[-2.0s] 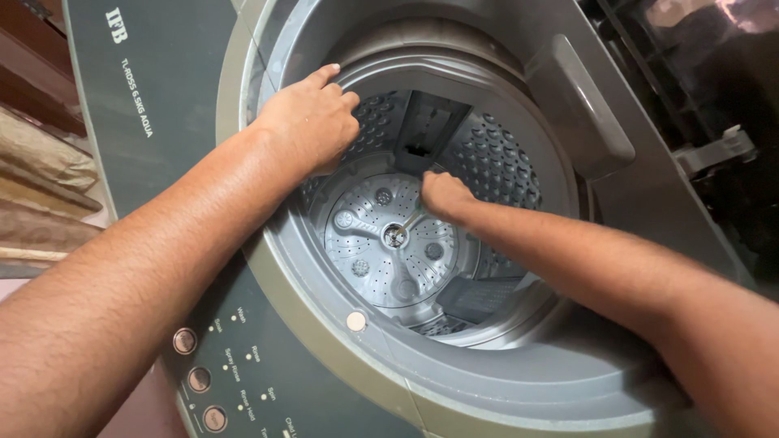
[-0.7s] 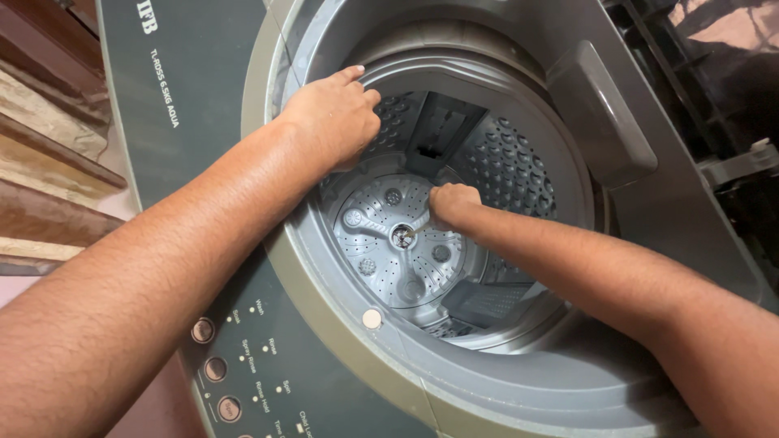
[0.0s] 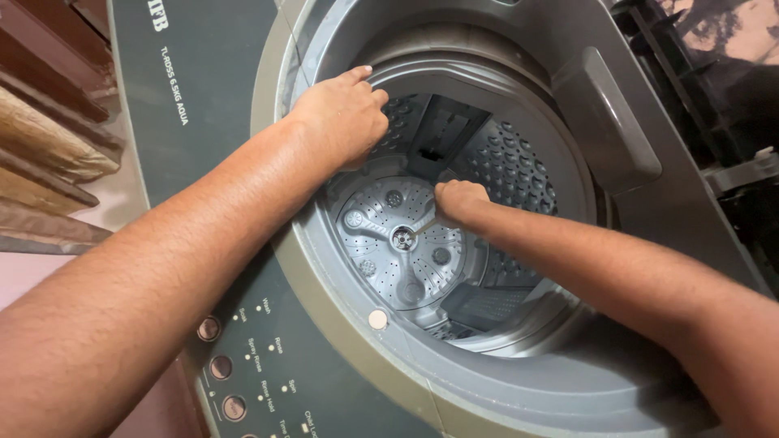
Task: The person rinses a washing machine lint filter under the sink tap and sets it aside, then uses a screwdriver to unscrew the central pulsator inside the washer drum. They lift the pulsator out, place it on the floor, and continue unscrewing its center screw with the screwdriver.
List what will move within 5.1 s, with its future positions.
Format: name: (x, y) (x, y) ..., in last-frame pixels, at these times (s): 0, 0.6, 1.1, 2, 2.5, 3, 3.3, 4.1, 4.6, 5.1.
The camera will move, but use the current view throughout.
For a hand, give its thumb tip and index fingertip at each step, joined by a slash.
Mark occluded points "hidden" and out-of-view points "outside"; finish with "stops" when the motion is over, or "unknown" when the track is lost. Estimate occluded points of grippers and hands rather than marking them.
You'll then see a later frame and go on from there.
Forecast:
right hand: (443, 209)/(444, 202) (435, 211)/(437, 205) (435, 212)/(438, 206) (423, 224)/(442, 218) (429, 217)/(442, 208) (437, 218)/(441, 206) (439, 211)/(441, 204) (438, 209)/(440, 201) (438, 213)/(441, 204) (438, 210)/(444, 191)

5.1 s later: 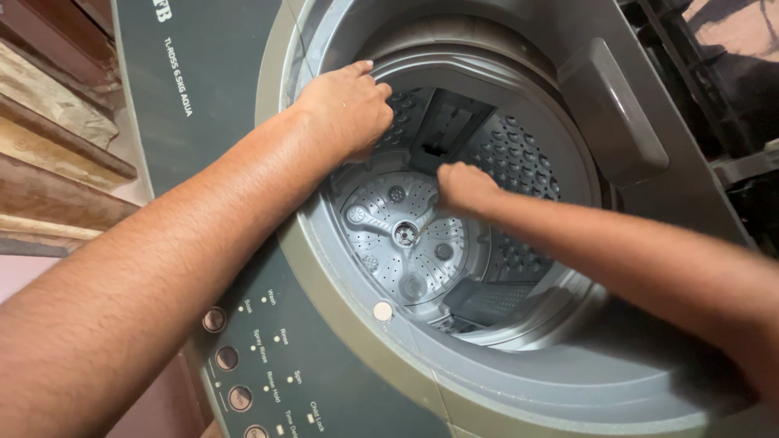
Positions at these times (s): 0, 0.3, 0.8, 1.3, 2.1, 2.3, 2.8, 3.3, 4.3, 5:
green-handled screwdriver: (433, 213) (425, 178) (371, 125) (324, 91) (315, 98) (303, 108) (305, 112) (302, 113) (299, 111) (327, 85)
small metal screw: (407, 234) (407, 234) (407, 234) (407, 234) hidden hidden hidden hidden hidden (388, 145)
left hand: (359, 147)/(363, 123) (382, 183)/(377, 149) (396, 138)/(349, 141) (363, 94)/(330, 112) (363, 113)/(331, 140) (354, 113)/(331, 124) (356, 117)/(335, 121) (356, 120)/(335, 124) (354, 116)/(334, 124) (353, 100)/(345, 91)
right hand: (441, 206)/(447, 186) (424, 156)/(440, 136) (435, 161)/(434, 170) (406, 224)/(406, 225) (387, 233)/(392, 237) (390, 242)/(392, 243) (397, 248)/(396, 244) (393, 240)/(393, 240) (392, 239)/(393, 236) (392, 134)/(379, 141)

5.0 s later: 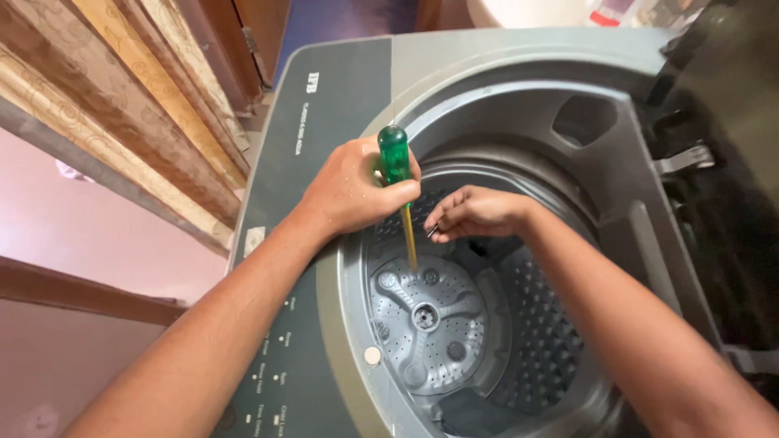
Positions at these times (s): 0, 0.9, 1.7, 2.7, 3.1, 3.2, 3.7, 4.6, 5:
green-handled screwdriver: (398, 170) (449, 198) (450, 191) (461, 189) (458, 189) (456, 189) (451, 192) (444, 195) (431, 218)
round grey pulsator: (425, 320) (425, 320) (425, 320) (425, 320) (425, 320) (425, 320) (425, 320) (425, 320) (442, 321)
small metal screw: (432, 231) (489, 200) (473, 191) hidden hidden hidden hidden hidden (453, 185)
left hand: (413, 187)/(410, 179) (483, 222)/(465, 211) (463, 206)/(438, 197) (454, 208)/(436, 204) (451, 208)/(436, 204) (450, 209)/(434, 205) (449, 212)/(434, 204) (442, 220)/(426, 210) (446, 222)/(438, 197)
right hand: (442, 224)/(429, 227) (499, 197)/(502, 167) (468, 268)/(480, 258) (416, 334)/(421, 324) (413, 337)/(422, 311) (413, 338)/(422, 308) (416, 336)/(415, 304) (371, 293)/(381, 262) (402, 348)/(406, 318)

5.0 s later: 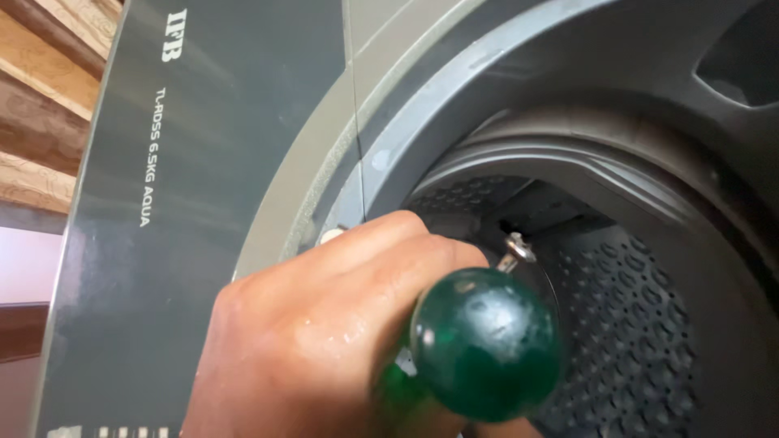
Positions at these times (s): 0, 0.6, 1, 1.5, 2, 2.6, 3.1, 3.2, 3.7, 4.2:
green-handled screwdriver: (469, 350) (446, 326) (445, 312) (463, 293) (457, 290) (452, 300) (472, 271) (470, 271) (466, 272) (432, 251)
round grey pulsator: (475, 349) (508, 343) (511, 341) (485, 361) (479, 366) (471, 374) (482, 369) (479, 373) (488, 370) (458, 325)
left hand: (507, 358)/(481, 293) (469, 334)/(466, 281) (470, 330)/(462, 280) (488, 319)/(458, 283) (485, 314)/(451, 285) (485, 312)/(457, 279) (477, 317)/(436, 280) (480, 323)/(436, 282) (488, 305)/(438, 254) (462, 281)/(404, 275)
right hand: (424, 347)/(425, 310) (414, 318)/(415, 287) (424, 299)/(425, 272) (433, 290)/(435, 267) (432, 294)/(432, 274) (425, 300)/(424, 284) (436, 299)/(434, 287) (434, 297)/(431, 286) (436, 297)/(433, 289) (447, 278)/(444, 273)

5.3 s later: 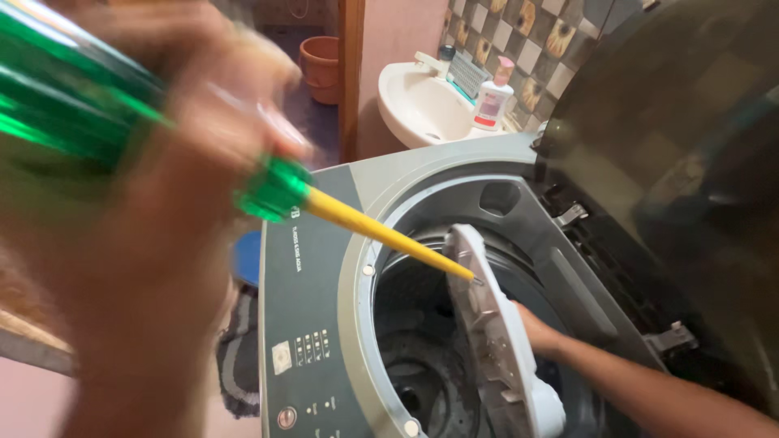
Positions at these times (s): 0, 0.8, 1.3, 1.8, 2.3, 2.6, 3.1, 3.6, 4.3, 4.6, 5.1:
green-handled screwdriver: (262, 185) outside (122, 77) (202, 61) (217, 24) (198, 13) outside outside outside outside outside
round grey pulsator: (502, 341) (540, 195) (409, 91) (421, 125) (341, 96) (285, 34) outside outside outside outside outside
small metal screw: hidden hidden (99, 21) (197, 29) (227, 12) (205, 1) outside outside outside outside outside
left hand: (236, 115)/(241, 124) outside (103, 36)/(107, 39) (196, 37)/(199, 40) (225, 17)/(223, 18) (207, 4)/(204, 5) outside outside outside outside outside
right hand: (487, 332)/(475, 315) (524, 207)/(510, 189) (446, 74)/(463, 74) (444, 116)/(456, 116) (370, 98)/(381, 99) (317, 46)/(321, 51) outside outside outside outside (242, 10)/(242, 11)

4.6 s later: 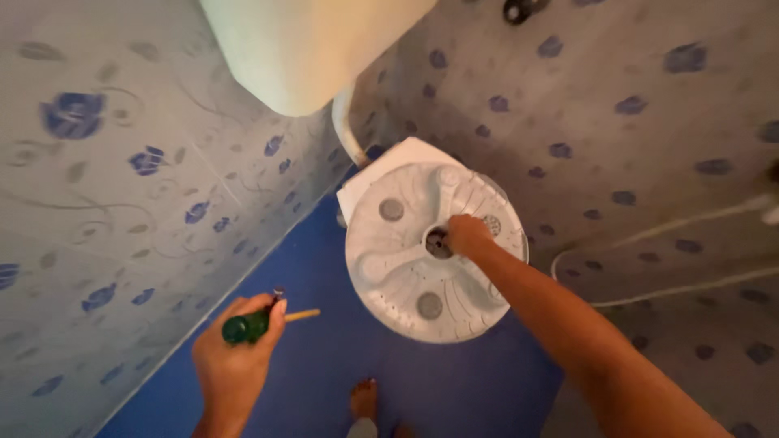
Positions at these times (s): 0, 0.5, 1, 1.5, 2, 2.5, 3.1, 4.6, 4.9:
green-handled screwdriver: (258, 325) (317, 264) (400, 242) (351, 274) (348, 323) (351, 303) (363, 226) (373, 296) (416, 266)
yellow screwdriver shaft: hidden hidden hidden hidden hidden hidden hidden (596, 171) (581, 261)
round grey pulsator: (436, 251) (432, 234) (448, 206) stops
small metal screw: (279, 294) (320, 234) (381, 221) (283, 274) (292, 312) (301, 287) (307, 217) (346, 268) (393, 228)
left hand: (284, 304)/(272, 300) (333, 244)/(320, 241) (394, 227)/(383, 228) (290, 284)/(296, 279) (287, 320)/(303, 329) (304, 292)/(302, 304) (324, 227)/(313, 233) (355, 280)/(359, 280) (400, 244)/(398, 244)
right hand: (448, 241)/(457, 234) (440, 233)/(445, 226) (460, 211)/(433, 242) (504, 123)/(479, 137) (547, 85)/(513, 116) (546, 97)/(505, 119) (569, 160)/(539, 143) (594, 1)/(584, 71) (535, 163)/(549, 205)

